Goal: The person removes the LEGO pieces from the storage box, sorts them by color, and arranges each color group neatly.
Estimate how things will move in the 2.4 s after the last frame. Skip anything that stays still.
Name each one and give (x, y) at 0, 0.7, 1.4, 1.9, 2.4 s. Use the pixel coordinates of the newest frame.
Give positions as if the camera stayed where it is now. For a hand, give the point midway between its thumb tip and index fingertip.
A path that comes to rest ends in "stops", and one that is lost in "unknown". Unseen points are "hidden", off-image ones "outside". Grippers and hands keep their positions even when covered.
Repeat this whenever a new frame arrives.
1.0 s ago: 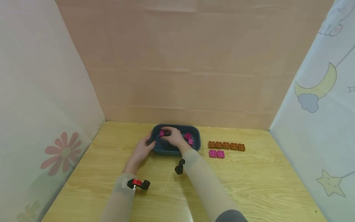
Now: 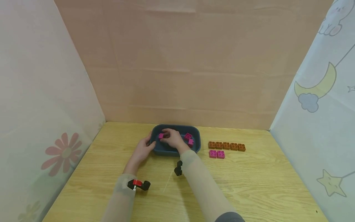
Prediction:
pink square LEGO brick: (161, 136) (162, 136) (163, 137) (166, 132) (183, 133)
right hand: (163, 136) (163, 136) (165, 137) (167, 133) (185, 135)

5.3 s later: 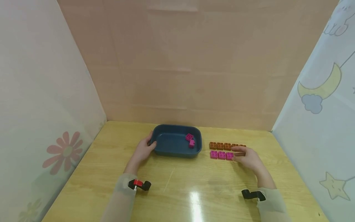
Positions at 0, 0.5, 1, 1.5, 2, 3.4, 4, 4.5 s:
pink square LEGO brick: (192, 143) (192, 143) (192, 143) (192, 143) hidden (184, 144) (182, 144) (182, 138)
right hand: (236, 154) (209, 143) (191, 136) (191, 137) (188, 135) (186, 140) (183, 145) (182, 140)

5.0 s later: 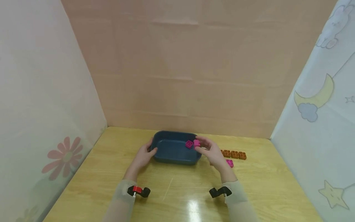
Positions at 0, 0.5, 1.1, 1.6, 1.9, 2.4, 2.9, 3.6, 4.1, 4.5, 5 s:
pink square LEGO brick: (197, 143) (222, 149) (241, 159) (240, 163) stops
right hand: (199, 144) (226, 151) (244, 161) (242, 164) (240, 164) (240, 163) (241, 163) (228, 153) (205, 147) (189, 145) (186, 141)

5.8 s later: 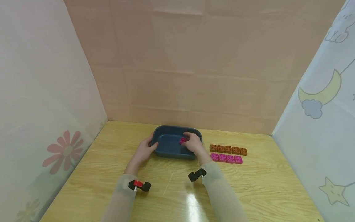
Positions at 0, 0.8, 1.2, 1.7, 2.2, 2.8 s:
pink square LEGO brick: (183, 141) (182, 138) (181, 135) (186, 135) (189, 133) (194, 133)
right hand: (185, 140) (184, 138) (183, 136) (189, 135) (192, 134) (197, 135)

